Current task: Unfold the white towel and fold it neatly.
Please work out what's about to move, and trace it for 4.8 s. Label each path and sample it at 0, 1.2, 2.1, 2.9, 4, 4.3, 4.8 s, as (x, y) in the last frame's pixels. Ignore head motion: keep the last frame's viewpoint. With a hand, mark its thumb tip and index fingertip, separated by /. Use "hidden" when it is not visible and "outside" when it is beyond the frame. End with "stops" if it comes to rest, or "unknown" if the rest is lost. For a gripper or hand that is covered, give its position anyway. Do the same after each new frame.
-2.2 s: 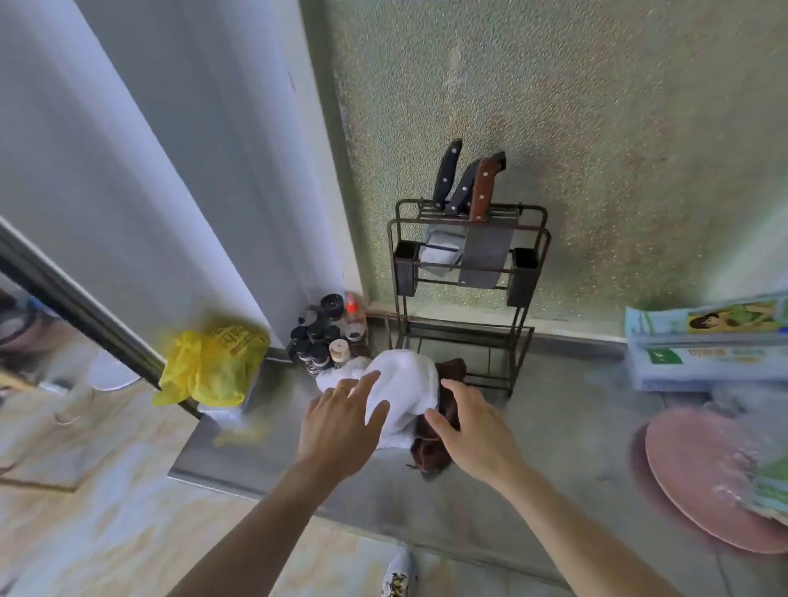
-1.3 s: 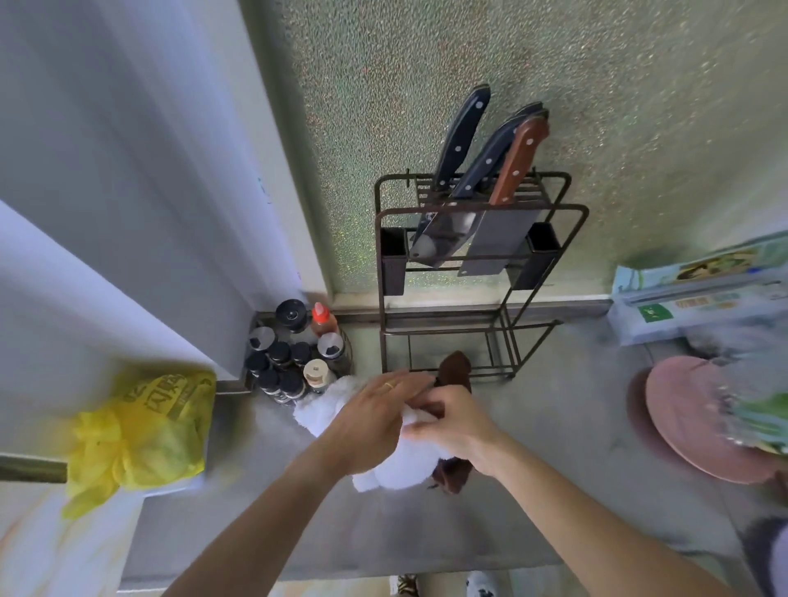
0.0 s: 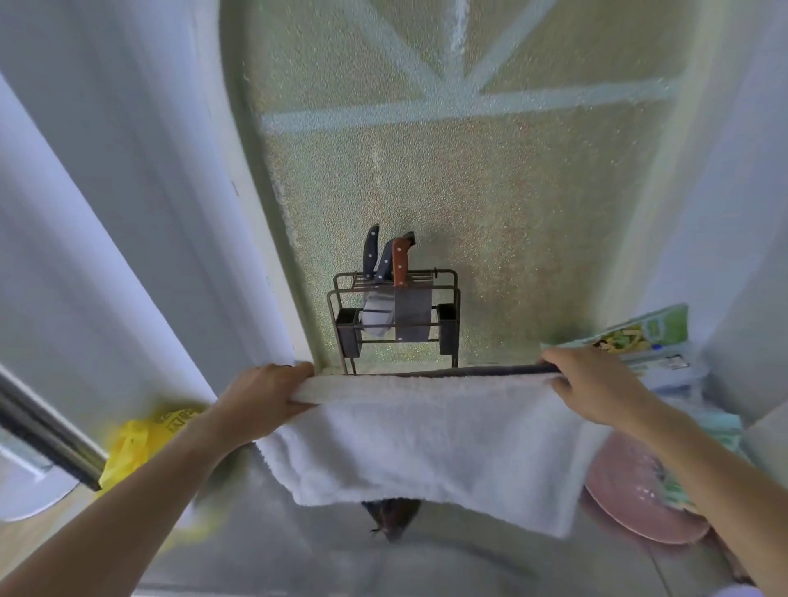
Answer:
white towel with grey reverse: (431, 441) (404, 513) (406, 524) (405, 507) (405, 472) (427, 481) (472, 506)
left hand: (316, 399)/(312, 380) outside (337, 541)/(339, 518) (306, 551)/(309, 544) (326, 444)/(320, 451) (342, 444)/(338, 454) (397, 477)/(387, 471)
right hand: (553, 373)/(553, 375) outside (461, 557)/(476, 513) (520, 581)/(517, 569) (493, 448)/(497, 451) (526, 445)/(543, 448) (552, 470)/(572, 480)

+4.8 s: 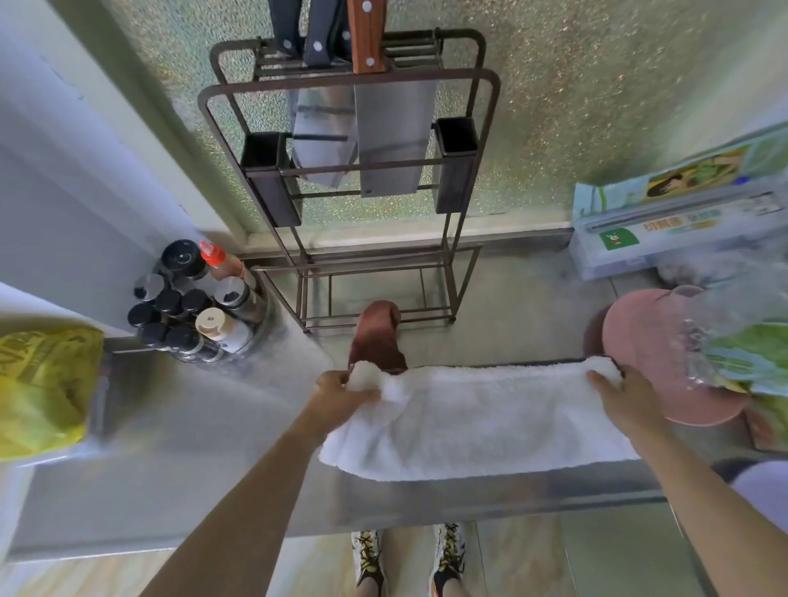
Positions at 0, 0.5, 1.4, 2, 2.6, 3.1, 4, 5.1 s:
white towel with grey reverse: (483, 421) (413, 420) (418, 417) (430, 413) (440, 412) (368, 415) (327, 423) (291, 409)
brown towel: (377, 338) (213, 408) (189, 425) stops
left hand: (380, 395)/(365, 382) (204, 408)/(178, 419) (356, 414)/(353, 380) (363, 408)/(342, 375) (447, 410)/(441, 373) (287, 391)/(302, 393) (299, 414)/(304, 377) (276, 434)/(287, 408)
right hand: (588, 369)/(606, 374) (520, 371)/(532, 370) (449, 414)/(456, 372) (486, 405)/(503, 363) (545, 413)/(559, 423) (302, 458)/(313, 432) (345, 421)/(360, 383) (278, 433)/(306, 391)

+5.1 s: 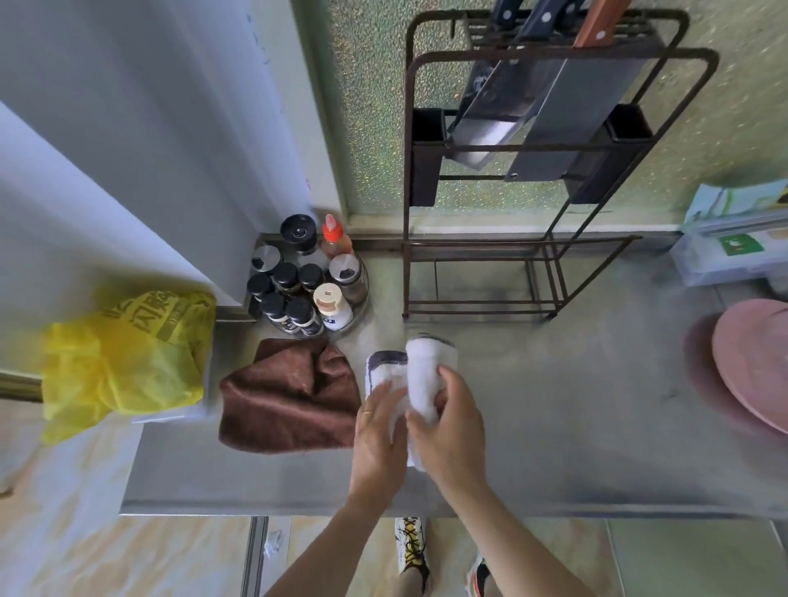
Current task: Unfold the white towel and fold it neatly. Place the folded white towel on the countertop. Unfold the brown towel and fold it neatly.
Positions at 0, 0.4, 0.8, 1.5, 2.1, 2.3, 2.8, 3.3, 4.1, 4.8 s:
white towel with grey reverse: (416, 388) (407, 387) (402, 399) (417, 406) (583, 419) (635, 386) (625, 268) (613, 260) (610, 267) (610, 267)
left hand: (399, 411)/(405, 388) (381, 392)/(371, 360) (386, 401)/(391, 362) (395, 390)/(396, 355) (571, 440)/(539, 383) (626, 396)/(601, 379) (627, 261)/(585, 255) (617, 277)/(617, 241) (534, 360)/(529, 328) (269, 450)/(273, 440)
right hand: (410, 410)/(435, 371) (398, 422)/(386, 396) (397, 418)/(410, 374) (413, 434)/(430, 437) (639, 431)/(625, 407) (681, 385)/(673, 366) (657, 275)/(660, 261) (639, 269)/(647, 241) (526, 387)/(531, 346) (354, 448)/(346, 443)

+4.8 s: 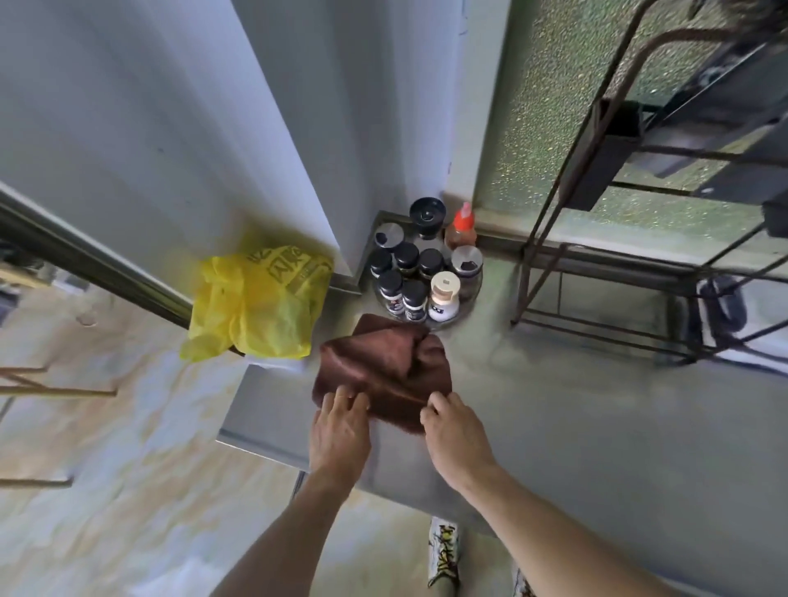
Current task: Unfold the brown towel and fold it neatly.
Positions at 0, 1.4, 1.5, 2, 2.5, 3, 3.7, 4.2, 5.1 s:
brown towel: (385, 372) (752, 481) (755, 461) (678, 448) (620, 470) (600, 444) (600, 442) (634, 430) (615, 468)
left hand: (357, 422)/(362, 414) (685, 406)/(716, 402) (691, 388)/(732, 388) (568, 471)/(607, 489) (520, 480)/(540, 488) (533, 381)/(539, 382) (694, 534)/(694, 515) (667, 516)/(671, 511) (593, 440)/(597, 449)
right hand: (439, 444)/(433, 437) outside outside outside (766, 554)/(783, 561) (721, 436)/(725, 441) (708, 441)/(715, 434) (749, 511)/(769, 506) (688, 460)/(689, 468)

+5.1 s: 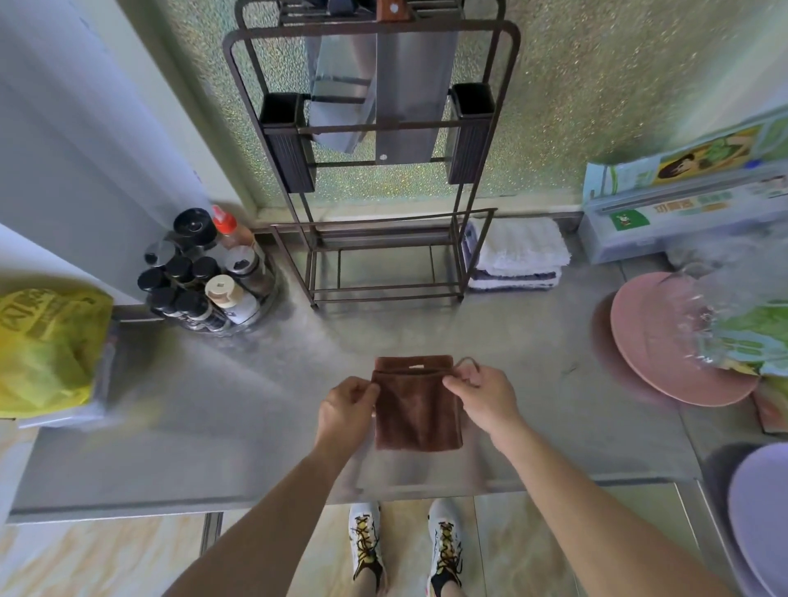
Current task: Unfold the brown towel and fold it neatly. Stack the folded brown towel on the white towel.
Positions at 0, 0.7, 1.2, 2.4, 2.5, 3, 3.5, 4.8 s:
brown towel: (416, 405) (411, 396) (414, 394) (409, 373) (408, 372) (412, 373) (447, 365) (520, 234)
left hand: (372, 388)/(377, 394) (399, 403)/(400, 367) (387, 432)/(387, 417) (399, 386)/(397, 348) (401, 385)/(398, 347) (386, 369)/(362, 376) (417, 369)/(413, 373) (517, 248)/(510, 215)
right hand: (443, 379)/(446, 385) (421, 403)/(427, 363) (445, 436)/(442, 417) (414, 382)/(422, 345) (413, 382)/(422, 343) (433, 372)/(452, 384) (477, 369)/(481, 366) (529, 242)/(523, 222)

